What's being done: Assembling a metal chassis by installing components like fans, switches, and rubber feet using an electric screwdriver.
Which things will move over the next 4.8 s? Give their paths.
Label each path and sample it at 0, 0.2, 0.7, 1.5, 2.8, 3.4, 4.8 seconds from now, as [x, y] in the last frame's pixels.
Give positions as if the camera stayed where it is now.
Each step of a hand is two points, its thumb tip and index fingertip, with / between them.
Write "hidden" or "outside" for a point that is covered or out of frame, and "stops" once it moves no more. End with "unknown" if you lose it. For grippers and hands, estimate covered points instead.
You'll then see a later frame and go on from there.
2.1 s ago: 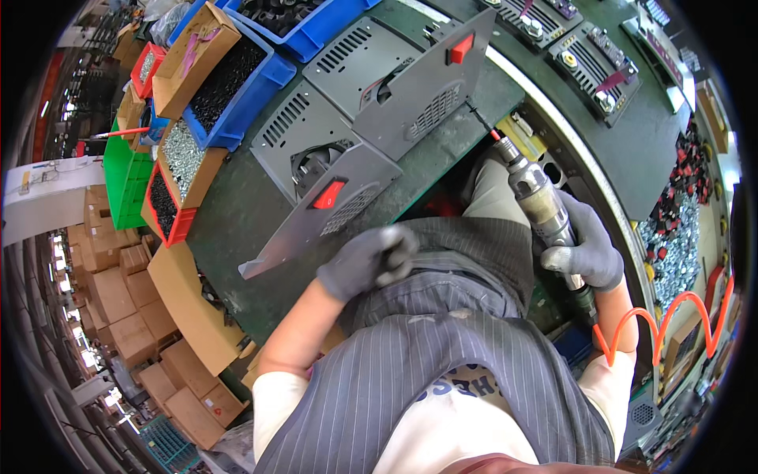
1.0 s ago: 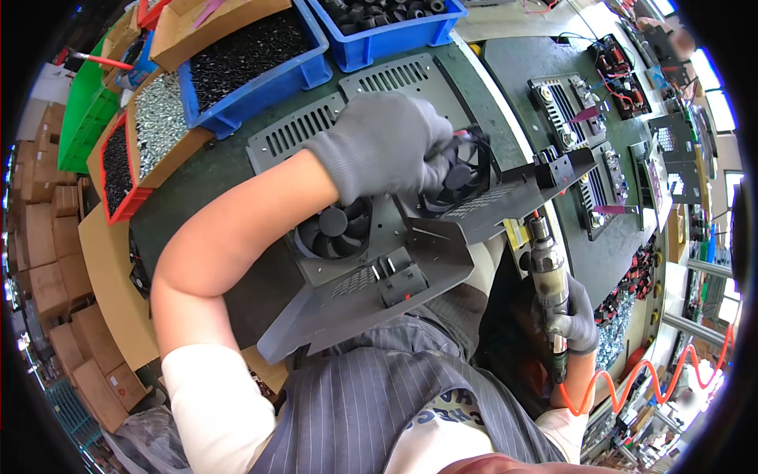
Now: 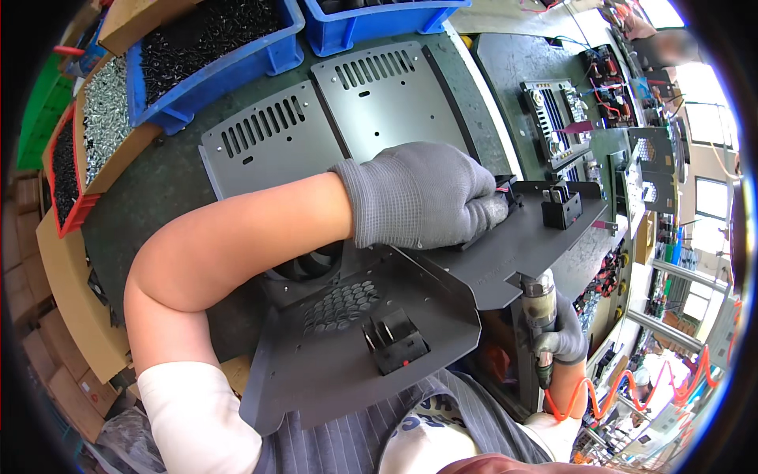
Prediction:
pneumatic screwdriver with orange coiled hose: [540, 310] [537, 301] [533, 314] [484, 342] [461, 331] [465, 328] [488, 349]
gray L-shaped metal chassis with red switch: [450, 178] [450, 178] [450, 178] [450, 178] [420, 161] [419, 160] [511, 222]
black cooling fan with wires: [500, 204] [495, 207] [435, 196] hidden hidden hidden hidden
left hand: [499, 213]/[478, 202] [500, 214]/[477, 204] [388, 118]/[407, 118] [513, 175]/[454, 185] [368, 173]/[382, 150] [374, 178]/[387, 157] [512, 165]/[464, 191]
right hand: [537, 347]/[526, 303] [527, 340]/[526, 289] [526, 370]/[513, 302] [475, 401]/[460, 324] [460, 376]/[450, 318] [463, 370]/[450, 318] [483, 412]/[463, 332]

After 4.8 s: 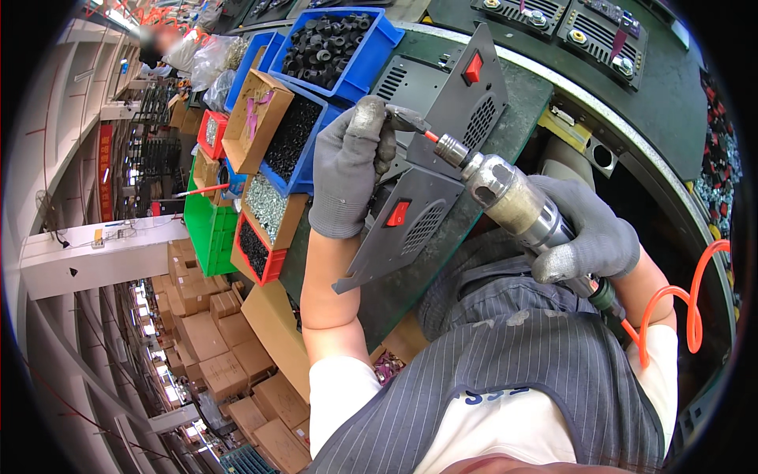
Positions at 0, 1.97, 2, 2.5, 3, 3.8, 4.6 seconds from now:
pneumatic screwdriver with orange coiled hose: [521, 211] [547, 227] [547, 227] [536, 220] [572, 197] [528, 189] [529, 191]
gray L-shaped metal chassis with red switch: [450, 107] [446, 119] [447, 119] [437, 119] [452, 106] stops
left hand: [371, 95]/[408, 118] [437, 153]/[442, 151] [439, 153]/[443, 151] [418, 131]/[425, 124] [389, 113]/[400, 101] [374, 92]/[405, 65] [410, 80]/[431, 68]
right hand: [537, 282]/[508, 211] [549, 259]/[539, 225] [550, 257]/[539, 223] [544, 251]/[535, 215] [587, 255]/[557, 191] [548, 260]/[513, 187] [541, 265]/[520, 177]

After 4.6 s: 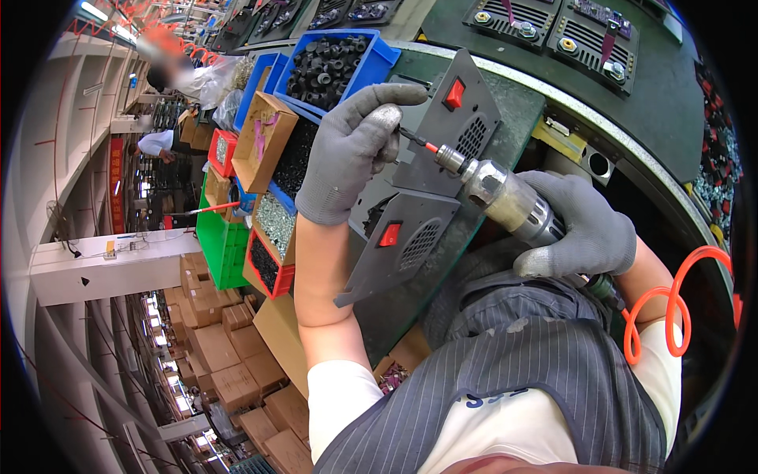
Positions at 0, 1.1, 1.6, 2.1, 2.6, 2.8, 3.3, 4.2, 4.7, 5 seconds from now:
pneumatic screwdriver with orange coiled hose: [515, 207] [561, 189] [566, 208] [548, 232] [548, 238] [537, 260] [532, 295] [548, 262] [540, 237] [540, 238]
gray L-shaped metal chassis with red switch: [393, 237] [393, 237] [393, 237] [395, 226] [397, 208] [395, 215] stops
black cooling fan with wires: [377, 217] [377, 217] [377, 217] [377, 217] [377, 217] [377, 217] [377, 217] [377, 217] [393, 215] [407, 208]
left hand: [398, 110]/[418, 96] [447, 133]/[463, 130] [384, 149]/[399, 147] [380, 271]/[389, 262] [397, 272]/[401, 258] [411, 277]/[422, 257] [441, 255]/[458, 245] [436, 287]/[459, 287] [390, 197]/[373, 187] [406, 190]/[392, 180]
right hand: [526, 278]/[509, 194] [566, 216]/[557, 187] [568, 245]/[558, 210] [547, 264]/[540, 230] [553, 267]/[542, 236] [546, 290]/[533, 256] [538, 335]/[527, 286] [552, 310]/[547, 252] [545, 280]/[544, 231] [543, 275]/[543, 228]

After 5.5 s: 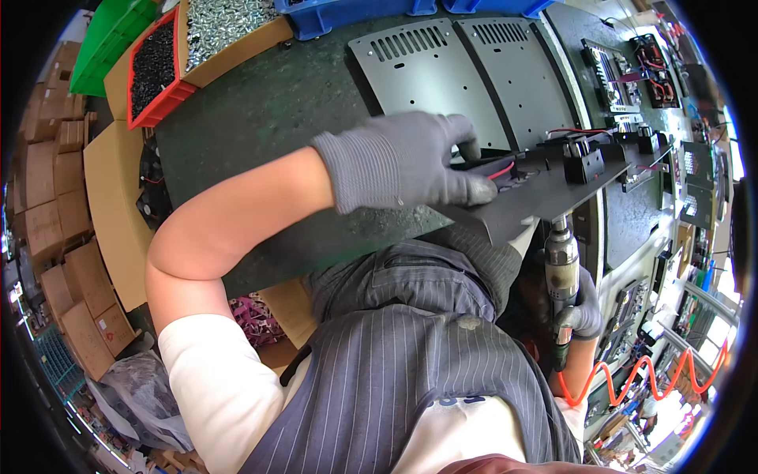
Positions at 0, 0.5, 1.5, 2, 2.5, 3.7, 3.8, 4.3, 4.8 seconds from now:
pneumatic screwdriver with orange coiled hose: [561, 276] [565, 291] [562, 276] [497, 278] [487, 266] [488, 316] [488, 309] [493, 284] [476, 280]
gray L-shaped metal chassis with red switch: [480, 154] [480, 154] [480, 154] [480, 154] [480, 154] [480, 154] [480, 154] [465, 146] [448, 138]
black cooling fan with wires: [488, 175] [495, 183] [488, 185] [456, 165] hidden hidden hidden hidden hidden
left hand: [487, 177]/[461, 149] [524, 173]/[504, 161] [530, 173]/[511, 164] [482, 92]/[480, 75] [344, 148]/[369, 135] [431, 227]/[435, 228] [442, 257]/[434, 235] [431, 194]/[421, 169] [423, 194]/[420, 170]
right hand: [564, 325]/[544, 258] [566, 335]/[550, 275] [551, 323]/[552, 261] [492, 306]/[486, 264] [484, 298]/[473, 256] [498, 358]/[464, 303] [498, 355]/[465, 302] [496, 321]/[479, 268] [476, 318]/[461, 269]

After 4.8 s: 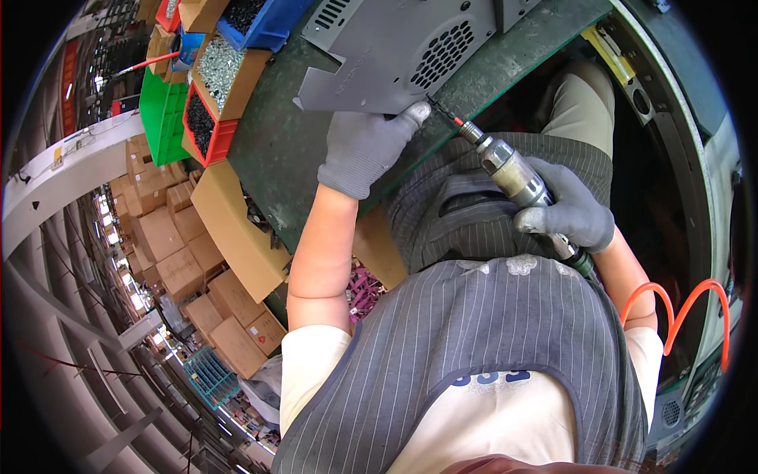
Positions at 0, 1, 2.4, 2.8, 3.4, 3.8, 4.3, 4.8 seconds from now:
pneumatic screwdriver with orange coiled hose: [520, 181] [526, 192] [534, 203] [520, 195] [522, 199] [531, 201] [544, 211] [546, 201]
gray L-shaped metal chassis with red switch: [397, 50] [408, 41] [393, 35] [394, 34] [386, 37] stops
left hand: [424, 111]/[413, 91] [328, 102]/[343, 87] [337, 97]/[363, 90] [351, 75]/[367, 76] [333, 113]/[353, 111] [385, 138]/[420, 133] [436, 111]/[465, 117] [451, 98]/[472, 112]
right hand: [524, 227]/[507, 176] [525, 242]/[518, 187] [542, 270]/[515, 192] [522, 254]/[501, 184] [525, 259]/[514, 189] [534, 259]/[518, 193] [552, 265]/[527, 200] [556, 258]/[533, 195]

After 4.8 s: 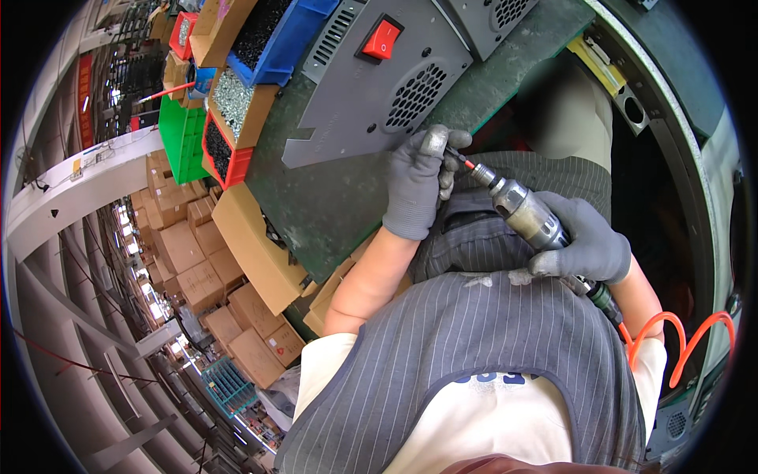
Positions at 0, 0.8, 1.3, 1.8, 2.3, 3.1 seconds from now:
pneumatic screwdriver with orange coiled hose: [533, 222] [547, 167] [545, 152] [552, 177] [554, 179] [664, 143]
gray L-shaped metal chassis with red switch: [373, 81] [389, 81] stops
left hand: [440, 130]/[463, 140] [376, 77]/[393, 69] [408, 64]/[426, 93] [235, 3]/outside [288, 10]/outside [314, 67]/[277, 48]
right hand: [538, 277]/[523, 216] [544, 212]/[536, 156] [544, 203]/[535, 144] [549, 212]/[541, 161] [550, 219]/[545, 169] [680, 127]/[660, 126]

